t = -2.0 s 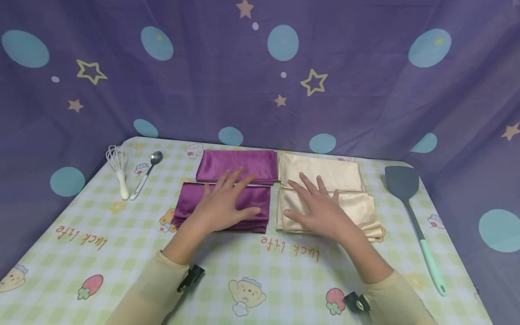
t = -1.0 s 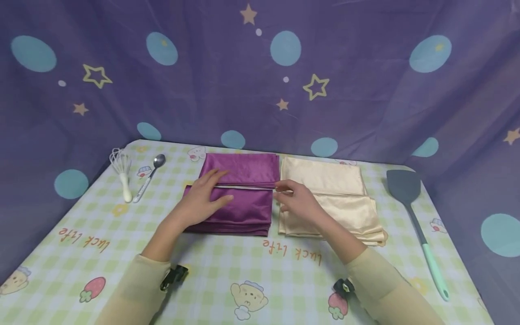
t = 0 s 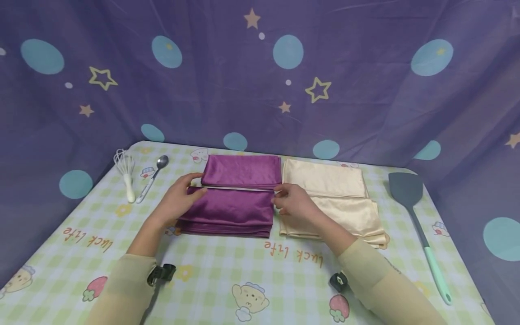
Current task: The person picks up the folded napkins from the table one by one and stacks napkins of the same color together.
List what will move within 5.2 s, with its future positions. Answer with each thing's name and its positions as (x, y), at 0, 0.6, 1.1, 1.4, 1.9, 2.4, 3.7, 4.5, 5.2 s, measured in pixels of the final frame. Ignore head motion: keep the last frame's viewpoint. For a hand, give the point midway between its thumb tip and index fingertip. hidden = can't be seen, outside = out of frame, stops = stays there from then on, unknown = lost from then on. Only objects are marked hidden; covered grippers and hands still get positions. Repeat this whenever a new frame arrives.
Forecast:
left hand: (198, 182) (190, 186) (189, 190) (190, 191) (190, 194) (189, 195) (189, 190) (189, 189) (189, 184)

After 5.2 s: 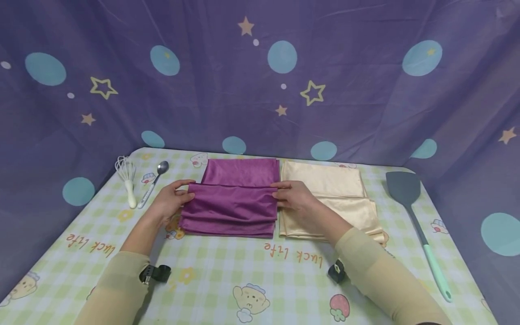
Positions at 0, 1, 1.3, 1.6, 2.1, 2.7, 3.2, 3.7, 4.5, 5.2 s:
folded purple satin napkin: (230, 210) (233, 199) (234, 195) (236, 192) (238, 189) (239, 183) (239, 181) (239, 177) stops
left hand: (189, 188) (192, 178) (192, 175) (194, 173) (196, 171) (198, 166) (199, 164) (199, 161) stops
right hand: (267, 191) (269, 179) (269, 176) (269, 173) (271, 170) (271, 164) (271, 162) (271, 160) (271, 157) (277, 156)

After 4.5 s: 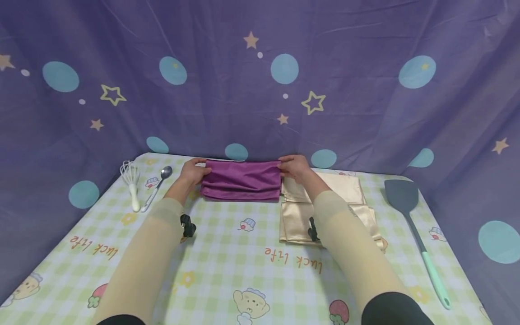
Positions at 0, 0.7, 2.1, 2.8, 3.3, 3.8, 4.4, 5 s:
left hand: (204, 165) (200, 163) (225, 171) (250, 183) (260, 191) (267, 199) (270, 203) (276, 206)
right hand: (272, 163) (278, 162) (305, 178) (327, 185) (345, 188) (360, 191) (364, 201) (362, 210)

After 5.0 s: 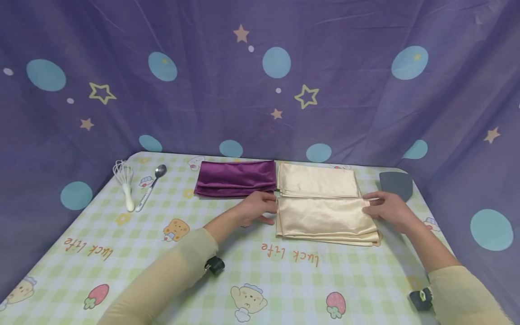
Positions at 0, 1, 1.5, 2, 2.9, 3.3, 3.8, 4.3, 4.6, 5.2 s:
folded cream satin napkin: (325, 219) (327, 220) (327, 221) (327, 221) (326, 216) (324, 211) (325, 204) (325, 197) (324, 194) (322, 187)
left hand: (271, 202) (279, 202) (279, 203) (280, 203) (278, 196) (278, 190) (280, 184) (280, 178) (279, 176) (277, 170)
right hand: (357, 203) (357, 204) (357, 203) (356, 203) (360, 198) (359, 193) (359, 186) (358, 181) (356, 178) (353, 173)

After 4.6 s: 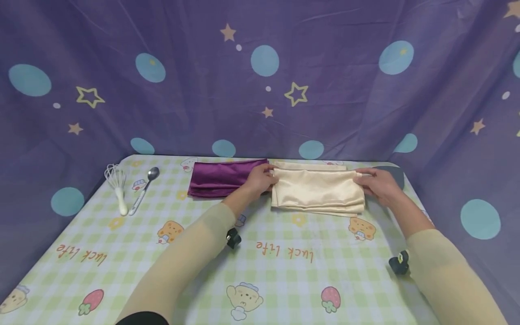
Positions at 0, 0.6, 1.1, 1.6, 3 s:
folded cream satin napkin: (317, 190) (314, 184) (314, 182) stops
left hand: (272, 174) (270, 168) (270, 166) (269, 164) (255, 161)
right hand: (348, 174) (345, 169) (342, 165) (341, 163) (337, 153)

